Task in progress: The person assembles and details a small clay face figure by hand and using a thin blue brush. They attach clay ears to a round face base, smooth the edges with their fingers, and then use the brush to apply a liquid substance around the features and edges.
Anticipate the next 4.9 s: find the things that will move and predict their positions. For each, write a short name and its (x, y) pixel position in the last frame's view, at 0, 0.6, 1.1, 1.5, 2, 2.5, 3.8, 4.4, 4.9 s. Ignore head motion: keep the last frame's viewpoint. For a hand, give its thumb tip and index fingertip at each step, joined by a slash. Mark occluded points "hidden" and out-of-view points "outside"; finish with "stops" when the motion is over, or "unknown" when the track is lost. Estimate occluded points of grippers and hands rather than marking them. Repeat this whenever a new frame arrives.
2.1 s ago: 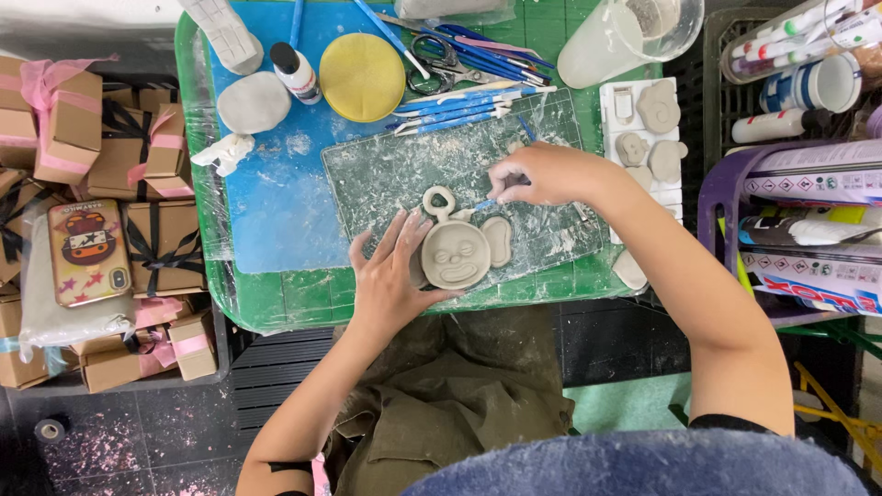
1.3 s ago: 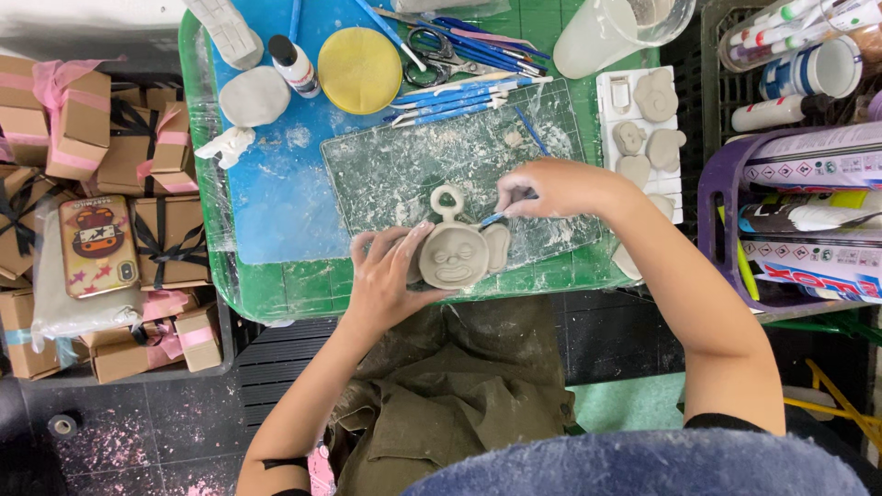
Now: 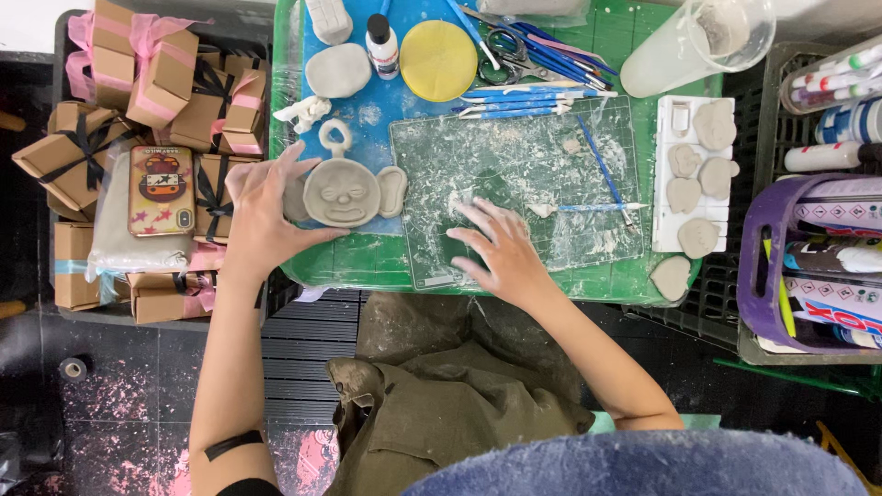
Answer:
clay face figure with ears and ring: (342, 193) (340, 195) (346, 171) (350, 169) (350, 169) (350, 169) (346, 173) stops
dark green cutting mat: (517, 193) (518, 202) (515, 209) (513, 216) (499, 227) (490, 232) stops
left hand: (344, 233)/(301, 145) (358, 229)/(273, 168) (375, 200)/(277, 153) (362, 218)/(266, 150) (312, 246)/(264, 173) (328, 233)/(261, 178) (334, 233)/(257, 177) stops
right hand: (453, 264)/(451, 233) (429, 308)/(413, 270) (431, 315)/(416, 281) (437, 323)/(420, 295) (425, 310)/(413, 280) (424, 251)/(417, 232) (370, 216)/(331, 144) (363, 221)/(315, 145) (363, 217)/(315, 142)

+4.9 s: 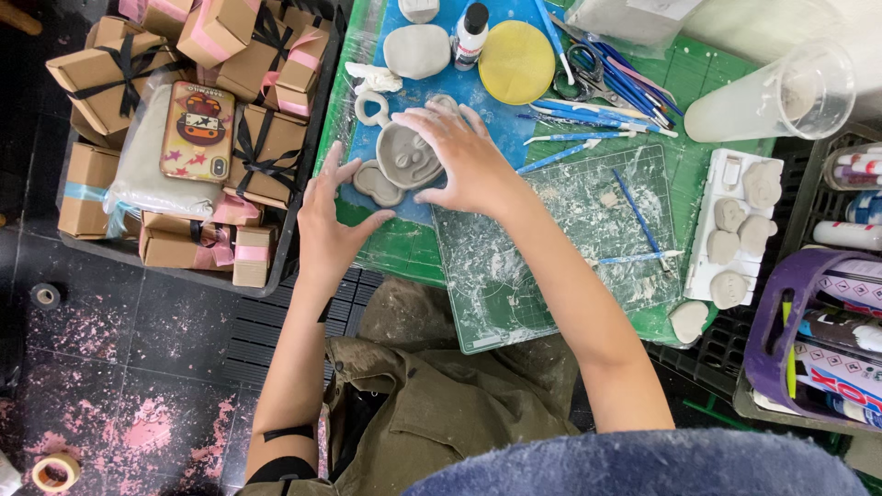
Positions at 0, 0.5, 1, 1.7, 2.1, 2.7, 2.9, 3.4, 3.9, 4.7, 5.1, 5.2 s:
left hand: (390, 215)/(336, 143) (394, 211)/(344, 142) (401, 204)/(369, 164) (407, 206)/(357, 151) (414, 201)/(369, 154) (417, 209)/(367, 150) (413, 206)/(362, 146) (415, 208)/(363, 147) (416, 210)/(363, 148) (425, 190)/(376, 133) (431, 184)/(381, 125) (431, 183)/(381, 123)
right hand: (421, 202)/(398, 116) (419, 186)/(392, 104) (406, 118)/(408, 115) (446, 169)/(450, 117) (459, 205)/(464, 163) (427, 192)/(421, 156) (428, 187)/(424, 165) (428, 192)/(422, 167) (426, 187)/(414, 159) (453, 172)/(468, 147) (450, 166)/(458, 130) (450, 168)/(457, 130)

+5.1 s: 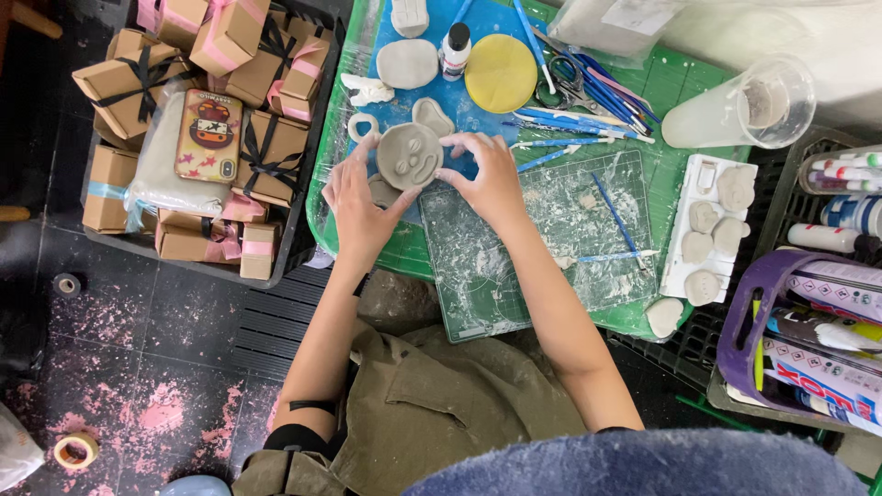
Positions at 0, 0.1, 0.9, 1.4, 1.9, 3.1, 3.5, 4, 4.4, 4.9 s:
left hand: (418, 192)/(371, 138) (418, 190)/(370, 136) (419, 194)/(415, 181) (407, 179)/(370, 142) (362, 148)/(336, 110) (362, 144)/(346, 95) (363, 145)/(336, 92) (364, 146)/(337, 92) (361, 145)/(347, 90) (377, 165)/(346, 118)
right hand: (436, 174)/(444, 141) (436, 176)/(444, 141) (437, 177)/(444, 139) (412, 130)/(417, 115) (395, 130)/(395, 117) (401, 122)/(377, 114) (373, 113)/(371, 103) (373, 115)/(379, 104) (455, 120)/(451, 107) (451, 122)/(449, 104)

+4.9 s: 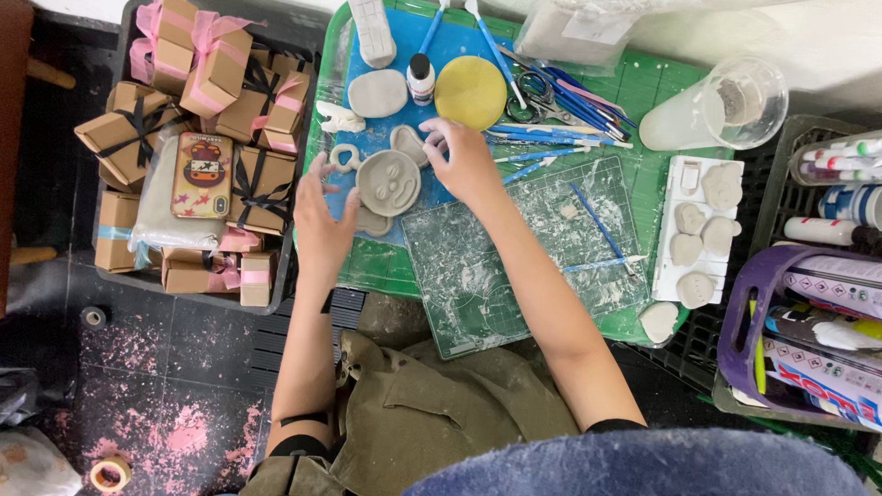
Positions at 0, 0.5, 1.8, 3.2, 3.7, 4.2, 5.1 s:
left hand: (357, 193)/(322, 151) (383, 194)/(344, 152) (424, 199)/(389, 129) (431, 204)/(395, 128) (428, 203)/(393, 128) (390, 233)/(342, 182) (392, 230)/(334, 171)
right hand: (427, 145)/(424, 127) (431, 143)/(426, 131) (424, 164)/(414, 131) (426, 170)/(406, 119) (429, 177)/(393, 119) (426, 173)/(397, 117) (416, 210)/(371, 149)

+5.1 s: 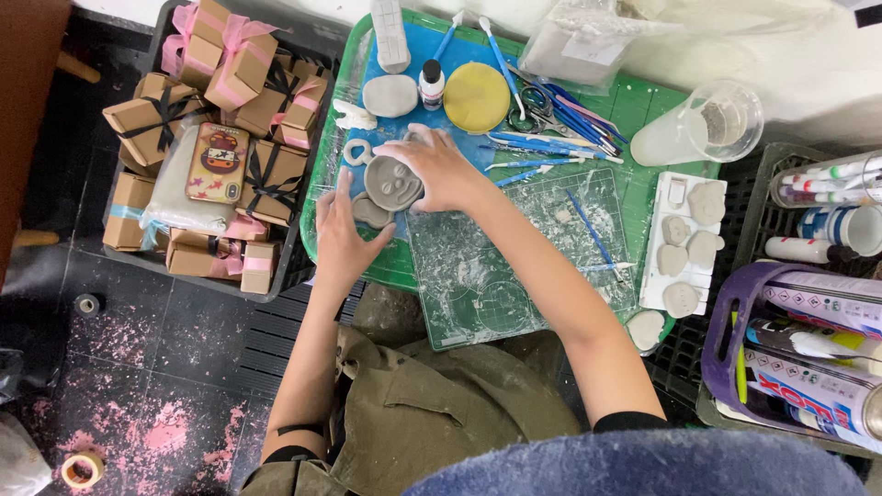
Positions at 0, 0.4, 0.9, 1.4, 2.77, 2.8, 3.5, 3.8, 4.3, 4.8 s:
oval clay block: (390, 95) (390, 95) (390, 95) (390, 95) (395, 98) (395, 98) (397, 58) (516, 67) (648, 193) (632, 188)
long grooved clay block: (389, 34) (389, 34) (389, 34) (389, 34) (391, 35) (390, 35) outside (684, 154) (762, 231) (723, 218)
left hand: (392, 229)/(343, 168) (399, 226)/(344, 149) (391, 228)/(337, 173) (375, 215)/(332, 143) (401, 128)/(381, 73) (401, 128)/(381, 73) (404, 94)/(388, 38) (505, 108)/(510, 45) (628, 219)/(654, 170) (615, 212)/(623, 162)
right hand: (416, 212)/(378, 151) (415, 215)/(377, 149) (411, 212)/(374, 149) (396, 213)/(389, 137) (386, 24)/outside (383, 27)/outside outside (685, 148)/(704, 130) (764, 232)/(783, 219) (727, 218)/(746, 205)

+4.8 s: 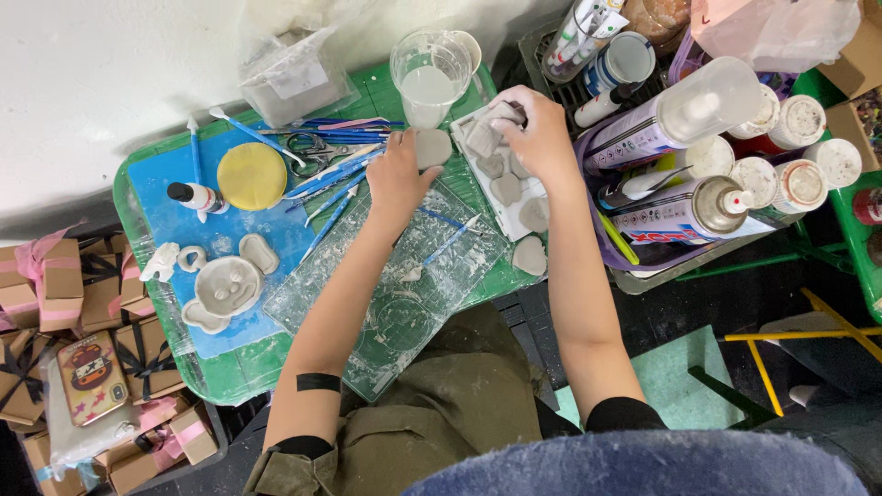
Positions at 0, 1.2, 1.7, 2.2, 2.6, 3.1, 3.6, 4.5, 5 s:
long grooved clay block: (492, 127) (453, 95) (445, 94) (441, 99) stops
tall clear plastic cup: (429, 79) (374, 41) (373, 41) (373, 53) stops
left hand: (437, 172)/(408, 132) (402, 71)/(337, 9) (403, 67)/(331, 26) (412, 126)/(337, 86) (428, 167)/(418, 121) (415, 163)/(407, 115) (245, 286)/(224, 268) (241, 321)/(170, 303) (232, 300)/(165, 277)
right hand: (495, 124)/(500, 104) (455, 90)/(460, 71) (448, 90)/(461, 69) (452, 92)/(465, 74) (447, 91)/(466, 71) (464, 89)/(481, 79) (433, 102)/(448, 88) (272, 301)/(215, 252) (266, 290)/(223, 236)

